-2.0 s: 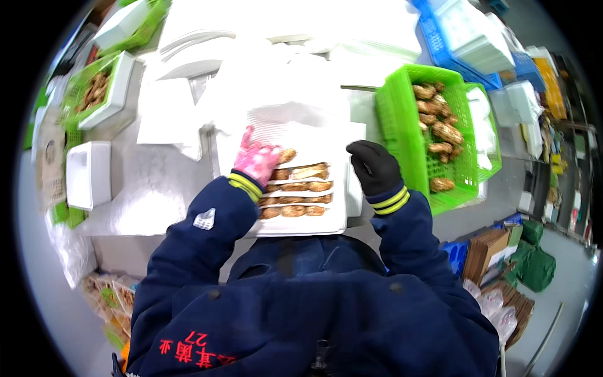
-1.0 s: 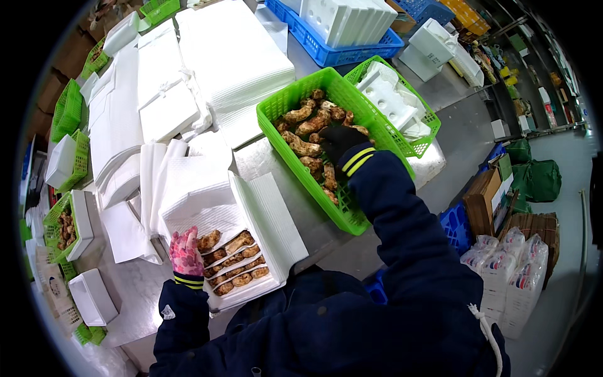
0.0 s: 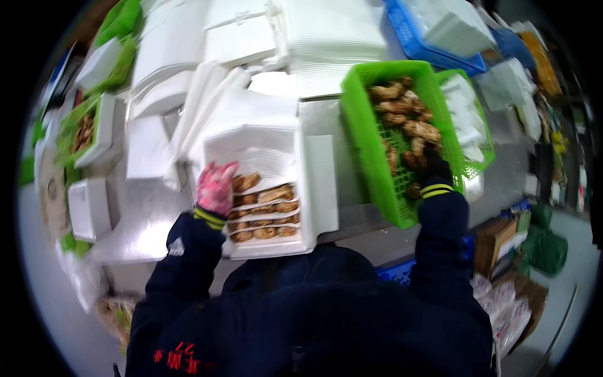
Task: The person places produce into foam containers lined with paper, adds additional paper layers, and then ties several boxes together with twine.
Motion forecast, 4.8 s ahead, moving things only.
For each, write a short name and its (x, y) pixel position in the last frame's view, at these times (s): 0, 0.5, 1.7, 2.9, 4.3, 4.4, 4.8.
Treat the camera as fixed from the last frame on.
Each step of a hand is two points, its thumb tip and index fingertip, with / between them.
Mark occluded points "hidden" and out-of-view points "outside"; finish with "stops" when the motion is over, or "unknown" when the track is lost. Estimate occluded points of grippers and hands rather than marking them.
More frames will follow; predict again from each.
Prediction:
white ribbed paper liner: (253, 141) (257, 141) (263, 138) (266, 134) (258, 129) stops
thick pale brown mushroom: (417, 148) (433, 152) hidden (273, 165) (273, 170) stops
left hand: (228, 181)/(238, 165) (235, 178)/(244, 165) (253, 184)/(252, 173) (257, 185)/(261, 176) (232, 158)/(215, 134) (233, 158)/(210, 133) (248, 168)/(253, 153)
right hand: (413, 162)/(424, 146) (430, 171)/(433, 150) (287, 172)/(288, 172) (290, 167)/(280, 156) (293, 153)/(303, 132) (292, 155)/(302, 138) (295, 153)/(312, 143)

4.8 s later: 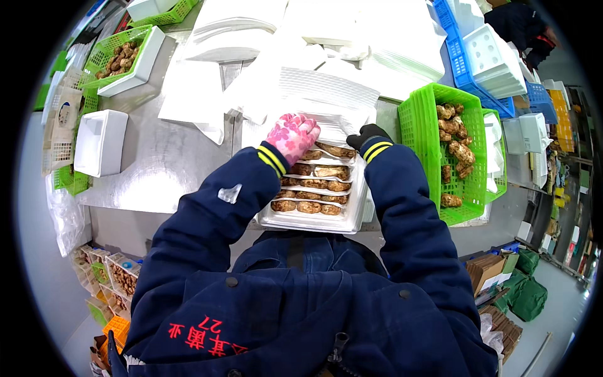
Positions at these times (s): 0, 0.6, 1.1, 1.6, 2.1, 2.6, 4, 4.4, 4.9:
white ribbed paper liner: (327, 106) (322, 127) (308, 128) (329, 121) (329, 121) (329, 121) (329, 121) (331, 114) (328, 106)
long brown mushroom: hidden hidden hidden hidden hidden (486, 150) (311, 134) (316, 133) (316, 133)
left hand: (307, 139)/(316, 127) (304, 138)/(305, 133) (284, 142)/(289, 135) (271, 144)/(286, 127) (267, 144)/(284, 130) (266, 142)/(280, 130) (294, 138)/(302, 124) (297, 128)/(302, 107) (281, 123)/(283, 116)
right hand: (347, 140)/(361, 135) (334, 152)/(331, 139) (324, 149)/(327, 141) (461, 150)/(466, 147) (441, 132)/(450, 119) (468, 158)/(484, 135) (322, 140)/(319, 129) (365, 128)/(371, 107) (358, 131)/(359, 114)

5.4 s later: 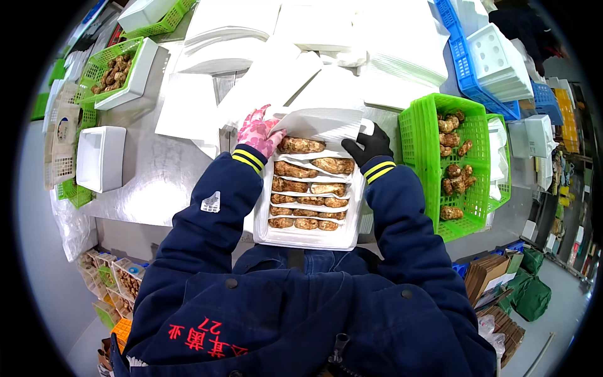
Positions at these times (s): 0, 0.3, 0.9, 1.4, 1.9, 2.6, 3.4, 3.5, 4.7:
white ribbed paper liner: (320, 123) (324, 127) (326, 134) (313, 131) (306, 133) (317, 136) (320, 138) (317, 138) (315, 155)
plump brown mushroom: (449, 139) (449, 139) (449, 139) (449, 139) (449, 139) (449, 139) (449, 139) (449, 139) (325, 140)
left hand: (284, 136)/(280, 120) (286, 131)/(276, 129) (300, 142)/(310, 130) (293, 149)/(297, 139) (287, 143)/(287, 139) (282, 150)/(287, 139) (280, 152)/(285, 138) (279, 153)/(285, 138) (295, 152)/(298, 142)
right hand: (342, 145)/(352, 134) (347, 148)/(356, 146) (348, 151)/(356, 145) (322, 144)/(321, 142) (309, 147)/(309, 144) (459, 136)/(461, 126) (456, 173)/(457, 160) (452, 164)/(455, 149) (344, 150)/(344, 136)

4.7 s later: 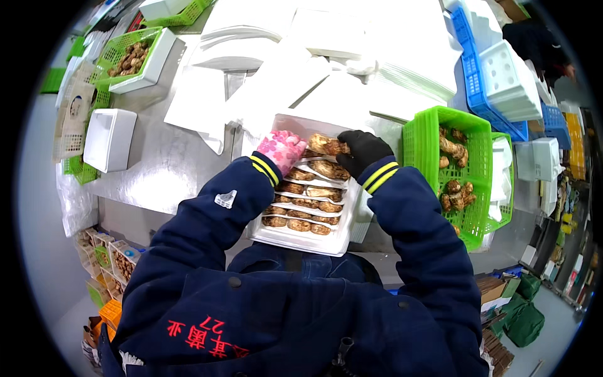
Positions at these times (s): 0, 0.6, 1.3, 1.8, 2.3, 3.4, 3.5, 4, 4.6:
bunch of white paper sheets: (275, 90) (275, 90) (281, 81) (269, 71) (302, 111) (290, 85) (280, 79) (273, 73) (273, 73)
small white paper sheet: hidden hidden hidden hidden hidden (224, 47) (227, 47) (285, 96) (321, 137)
left hand: (297, 154)/(301, 145) (301, 155)/(308, 143) (265, 106)/(259, 93) (265, 88)/(265, 82) (269, 111)/(265, 96) (219, 63)/(221, 59) (229, 71)/(232, 63) (274, 90)/(283, 78) (315, 139)/(314, 136)
right hand: (345, 156)/(347, 143) (342, 148)/(342, 141) (365, 179)/(363, 167) (356, 153)/(356, 144) (338, 126)/(344, 117) (331, 65)/(351, 59) (307, 67)/(330, 51) (326, 106)/(315, 91) (336, 151)/(336, 140)

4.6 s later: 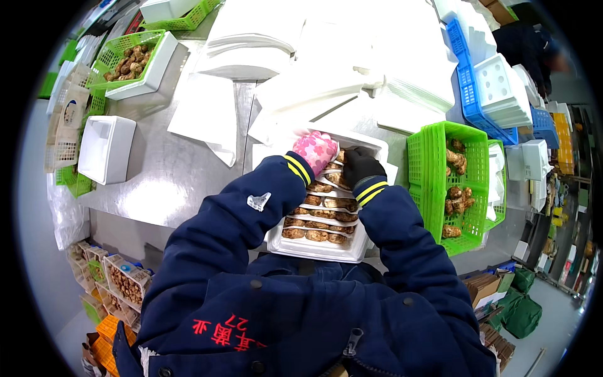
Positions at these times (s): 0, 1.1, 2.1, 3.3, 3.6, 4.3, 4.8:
bunch of white paper sheets: (306, 96) (306, 96) (314, 87) (237, 81) (235, 85) (251, 80) (252, 80)
small white paper sheet: (336, 151) (328, 150) (308, 152) stops
left hand: (330, 152)/(327, 149) (318, 161)/(323, 151) (303, 100)/(299, 85) (265, 94)/(250, 74) (243, 101)/(246, 94) (248, 106)/(248, 91) (242, 102)/(243, 89)
right hand: (349, 163)/(348, 152) (336, 165)/(336, 148) (358, 170)/(356, 159) (244, 134)/(251, 95) (258, 115)/(264, 93) (252, 119)/(261, 92) (257, 109)/(260, 105)

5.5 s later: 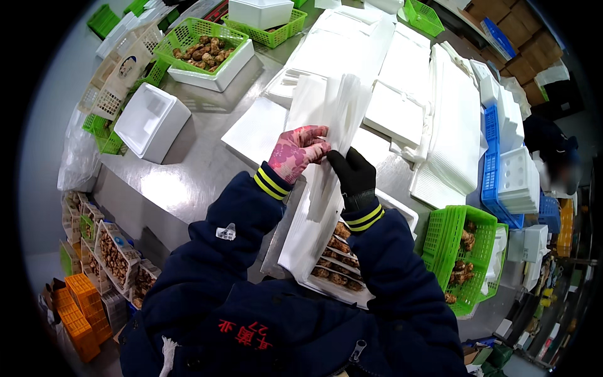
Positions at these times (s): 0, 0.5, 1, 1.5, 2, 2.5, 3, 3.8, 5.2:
bunch of white paper sheets: (325, 124) (272, 114) (294, 123) stops
large white paper sheet: (352, 108) (404, 116) (423, 182) (366, 219) (369, 239) (353, 239) (357, 245) (353, 247) (353, 247)
left hand: (325, 145)/(326, 133) (292, 109)/(294, 98) (389, 161)/(387, 155) (367, 214)/(372, 208) (365, 254)/(363, 239) (357, 235)/(361, 209) (378, 232)/(382, 209) (364, 202)/(371, 190) (332, 216)/(338, 193)
right hand: (331, 155)/(333, 153) (482, 137)/(471, 112) (473, 194)/(478, 185) (377, 238)/(394, 216) (367, 253)/(366, 246) (349, 250)/(348, 246) (329, 295)/(334, 281) (382, 271)/(387, 263) (396, 136)/(399, 137)

